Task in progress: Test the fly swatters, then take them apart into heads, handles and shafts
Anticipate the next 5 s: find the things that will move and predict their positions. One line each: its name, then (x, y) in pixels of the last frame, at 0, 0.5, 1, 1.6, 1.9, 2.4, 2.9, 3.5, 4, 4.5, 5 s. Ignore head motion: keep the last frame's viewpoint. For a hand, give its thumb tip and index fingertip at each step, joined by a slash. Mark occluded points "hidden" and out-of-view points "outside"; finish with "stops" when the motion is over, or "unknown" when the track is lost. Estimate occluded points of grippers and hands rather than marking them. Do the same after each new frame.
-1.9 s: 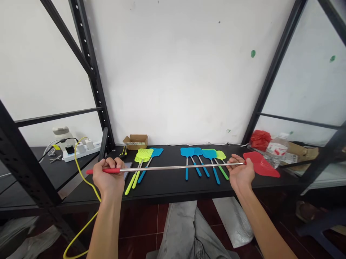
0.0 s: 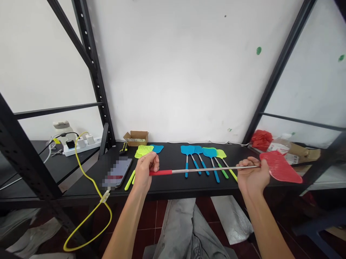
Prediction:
red fly swatter: (224, 168) (216, 166) (219, 156) (206, 153) (203, 152) (184, 156) (172, 154) (190, 149) stops
blue fly swatter: (157, 150) (157, 150) (157, 150) (157, 150) (157, 150) (157, 150) (157, 150) (157, 150) (158, 159) (168, 160) (183, 163)
left hand: (155, 153)/(157, 163) (185, 162)/(187, 173) (195, 174)/(196, 182) (185, 172)/(186, 179) (183, 170)/(185, 179) (177, 165)/(180, 176) (173, 167)/(173, 163) (164, 167)/(162, 161) (152, 170)/(151, 163) unknown
right hand: (266, 160)/(253, 161) (232, 156)/(221, 160) (235, 138)/(218, 139) (212, 132)/(197, 135) (207, 129)/(191, 133) (183, 143)/(171, 150) (177, 171)/(175, 165) (172, 218)/(165, 218) (173, 214)/(166, 215) (176, 155)/(171, 158) (177, 153)/(174, 159)

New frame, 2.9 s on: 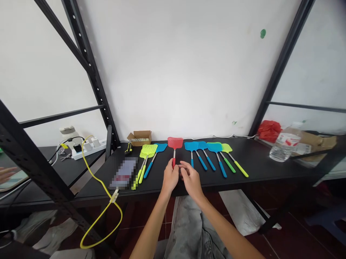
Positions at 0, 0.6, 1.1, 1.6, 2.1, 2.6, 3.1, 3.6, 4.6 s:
red fly swatter: (175, 153) (190, 147) stops
blue fly swatter: (154, 158) (154, 158) (160, 158) (170, 160) (183, 162) (193, 159) (184, 171) (190, 180) (196, 188)
left hand: (178, 164)/(178, 160) (169, 165)/(167, 159) (157, 169)/(156, 162) unknown
right hand: (183, 168)/(180, 162) (181, 214)/(174, 215) (181, 211)/(174, 212) (180, 153)/(176, 156) (181, 151)/(179, 157) (195, 134)/(194, 139) (187, 143)/(184, 149) (194, 135)/(193, 141) (202, 141)/(201, 144)

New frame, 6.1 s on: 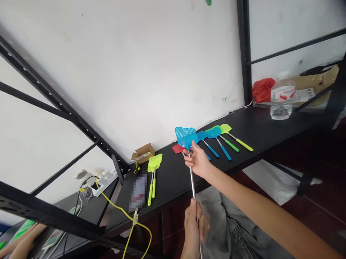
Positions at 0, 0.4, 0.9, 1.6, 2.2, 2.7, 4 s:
blue fly swatter: (194, 191) (195, 190) (194, 191) (193, 166) (191, 171) (189, 172) (201, 161)
left hand: (191, 199)/(199, 218) (192, 198)/(200, 218) (197, 188)/(200, 193) (192, 159)/(196, 168) (193, 163)/(198, 170) (191, 167)/(198, 170) (198, 175)/(205, 184)
right hand: (189, 143)/(189, 150) (189, 141)/(192, 148) (190, 144)/(188, 149) (189, 153)/(189, 153) (190, 150)/(188, 151) (187, 154)/(188, 155) (210, 124)/(211, 125)

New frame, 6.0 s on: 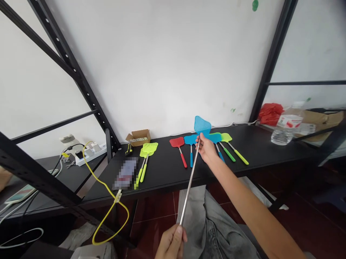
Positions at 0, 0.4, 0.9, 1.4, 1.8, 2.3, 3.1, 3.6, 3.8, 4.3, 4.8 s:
blue fly swatter: (190, 183) (186, 179) (178, 174) (187, 171) (164, 152) (171, 153) stops
neon yellow fly swatter: (146, 160) (146, 160) (146, 160) (146, 160) (146, 160) (146, 160) (152, 158) (175, 159) (177, 158) (182, 162) (191, 160)
left hand: (181, 222)/(185, 237) (185, 195)/(189, 207) (181, 176)/(183, 187) (183, 187)/(188, 192) (163, 166)/(163, 159) (168, 162)/(166, 158) (149, 165)/(151, 159) (175, 157)/(180, 161) (177, 157)/(182, 164) (182, 157)/(185, 166) (190, 162)/(192, 173)
right hand: (199, 132)/(197, 138) (188, 138)/(187, 144) (181, 155)/(178, 165) (190, 153)/(185, 157) (191, 201)/(185, 203) (191, 207)/(185, 208) (191, 206)/(185, 208) (179, 149)/(175, 154) (177, 151)/(175, 155) (180, 146)/(180, 150) (192, 131)/(194, 134)

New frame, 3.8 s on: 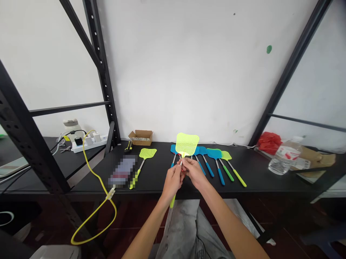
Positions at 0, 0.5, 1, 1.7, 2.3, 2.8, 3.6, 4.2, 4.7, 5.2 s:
neon yellow fly swatter: (181, 165) (185, 170) (193, 170) (193, 187) (191, 190) (197, 189) (193, 190) (196, 187) (196, 185) (200, 185)
left hand: (182, 164)/(184, 172) (187, 165)/(188, 175) (194, 172)/(194, 183) (196, 169)/(198, 180) (195, 174)/(197, 186) (200, 179)/(200, 191) (193, 193)/(188, 208) (196, 189)/(199, 200) (197, 172)/(198, 181) (197, 183)/(200, 195)
right hand: (183, 158)/(179, 162) (187, 154)/(185, 158) (199, 142)/(200, 145) (196, 149)/(195, 153) (198, 149)/(195, 152) (205, 156)/(204, 156) (208, 150)/(208, 150) (209, 142)/(206, 144) (196, 154)/(193, 159) (200, 139)/(200, 144)

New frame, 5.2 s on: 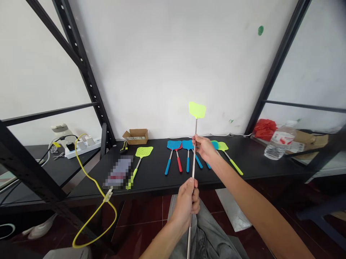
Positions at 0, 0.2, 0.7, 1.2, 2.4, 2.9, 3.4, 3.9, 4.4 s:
neon yellow fly swatter: (193, 180) (195, 175) (196, 170) (191, 163) (195, 155) (195, 156) (188, 161) (190, 167) (191, 167)
left hand: (192, 177)/(196, 188) (193, 184)/(198, 196) (194, 187)/(200, 202) (192, 185)/(195, 195) (190, 187)/(197, 205) (189, 189)/(195, 208) (184, 186)/(190, 203) (189, 189)/(193, 206) (188, 189)/(193, 206)
right hand: (193, 133)/(194, 138) (195, 122)/(196, 127) (196, 109)/(194, 113) (195, 106)/(191, 109) (202, 96)/(196, 99) (201, 86)/(198, 85) (191, 103)/(188, 104) (194, 115)/(191, 119) (197, 114)/(193, 118)

